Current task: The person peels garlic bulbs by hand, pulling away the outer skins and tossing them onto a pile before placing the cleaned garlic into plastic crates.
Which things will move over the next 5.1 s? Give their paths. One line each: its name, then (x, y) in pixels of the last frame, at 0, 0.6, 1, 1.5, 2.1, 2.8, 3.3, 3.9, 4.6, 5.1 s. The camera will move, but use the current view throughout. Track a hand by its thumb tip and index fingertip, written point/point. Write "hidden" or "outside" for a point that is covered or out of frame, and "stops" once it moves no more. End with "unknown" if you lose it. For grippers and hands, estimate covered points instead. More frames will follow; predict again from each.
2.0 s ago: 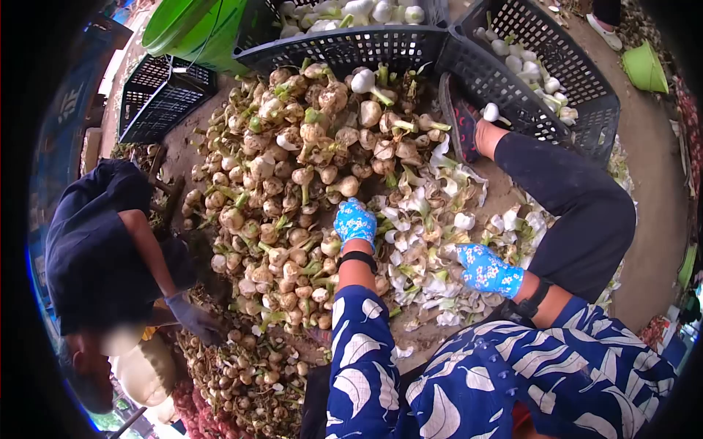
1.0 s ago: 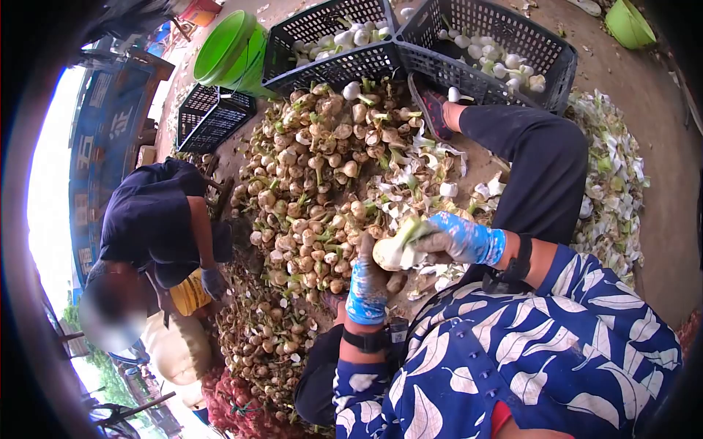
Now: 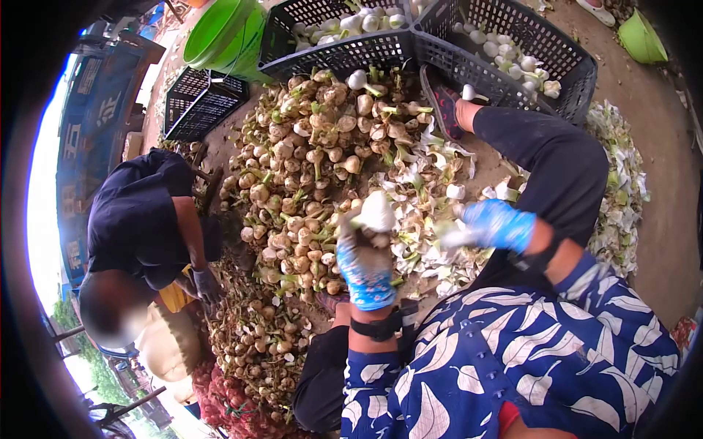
garlic bulb with green stem: (377, 213) (534, 66) stops
garlic bulb with green stem: hidden hidden (393, 233) (403, 294) (415, 279) hidden hidden hidden hidden hidden
garlic bulb with green stem: hidden hidden hidden hidden hidden hidden hidden (387, 246) (434, 284) (420, 262)
left hand: (339, 221)/(355, 206) (363, 216)/(356, 194) (406, 245)/(380, 216) (398, 265)/(384, 251) (380, 280)/(389, 281) (340, 187)/(313, 181) (379, 234)/(359, 229) (401, 266)/(392, 247) (417, 266)/(411, 248) (424, 276)/(412, 244)
right hand: (473, 236)/(469, 223) (425, 220)/(419, 214) (396, 222)/(401, 230) (444, 273)/(434, 282) (443, 211)/(445, 203) (451, 238)/(441, 226) (395, 220)/(391, 215) (399, 244)/(408, 259) (439, 290)/(443, 291) (445, 218)/(436, 223)

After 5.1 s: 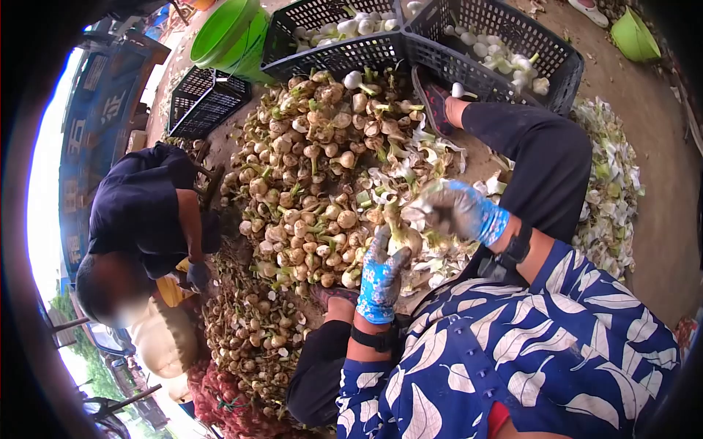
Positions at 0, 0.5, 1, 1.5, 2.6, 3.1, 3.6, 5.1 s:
garlic bulb with green stem: (404, 240) (396, 251) (402, 254) (405, 255) (420, 253) (386, 247) (370, 265) (360, 135)
left hand: (408, 253)/(397, 224) (412, 257)/(377, 229) (420, 264)/(385, 232) (404, 268)/(392, 231) (417, 276)/(421, 268) (385, 269)/(377, 267) (339, 245)/(349, 230) (340, 209)/(335, 203)
right hand: (426, 197)/(418, 202) (409, 239)/(421, 239) (417, 243)/(420, 237) (426, 240)/(419, 242) (420, 212)/(416, 200) (401, 247)/(383, 208) (394, 264)/(374, 245) (368, 150)/(350, 136)

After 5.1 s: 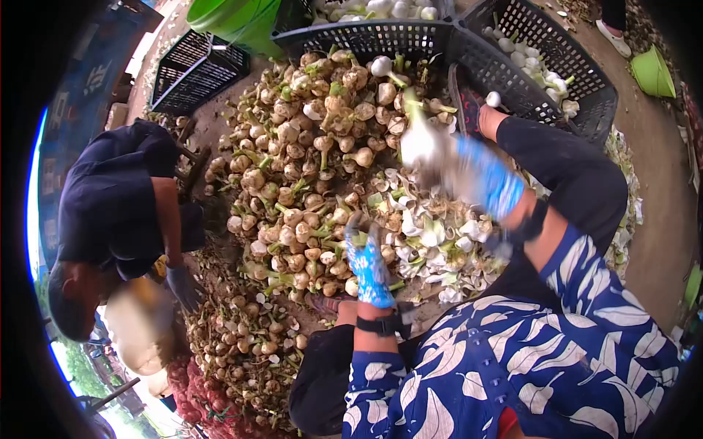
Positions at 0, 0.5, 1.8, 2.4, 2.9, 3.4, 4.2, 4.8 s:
garlic bulb with green stem: hidden hidden (499, 343) (489, 323) (484, 328) (459, 321) (450, 313) (448, 320)
left hand: (373, 225)/(363, 215) (391, 222)/(384, 221) (497, 348)/(509, 337) (493, 339)/(496, 302) (495, 332)/(466, 288) (456, 336)/(451, 298) (460, 323)/(451, 290) (457, 327)/(439, 293)
right hand: (434, 166)/(403, 141) (412, 238)/(413, 228) (511, 338)/(501, 321) (509, 323)/(495, 309) (515, 322)/(498, 317) (603, 250)/(592, 234) (474, 316)/(473, 304) (473, 318)/(468, 301)

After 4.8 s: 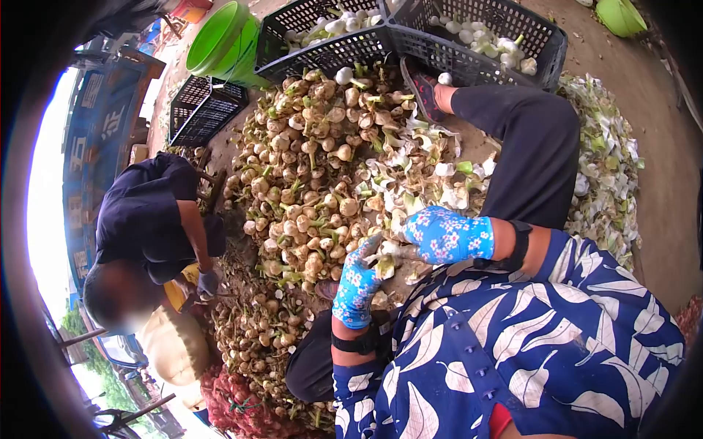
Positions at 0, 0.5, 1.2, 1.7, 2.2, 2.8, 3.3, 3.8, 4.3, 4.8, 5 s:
garlic bulb with green stem: (389, 257) (394, 247) (372, 230) (377, 247) (355, 238) (352, 233) (338, 246) (342, 243) (365, 124) hidden hidden
left hand: (394, 260)/(384, 237) (391, 252)/(394, 237) (368, 240)/(366, 216) (382, 253)/(366, 219) (341, 232)/(339, 218) (349, 235)/(344, 210) (323, 246)/(322, 210) (326, 241)/(326, 206) (324, 204)/(341, 178) (357, 205)/(367, 206) (341, 231)/(339, 228)
right hand: (411, 252)/(407, 239) (416, 250)/(410, 242) (443, 143)/(443, 141) (385, 248)/(394, 233) (375, 227)/(383, 223) (374, 246)/(375, 235) (413, 212)/(416, 205) (422, 208)/(421, 204) (387, 146)/(363, 130) (448, 197)/(449, 197) (411, 205)/(409, 203)

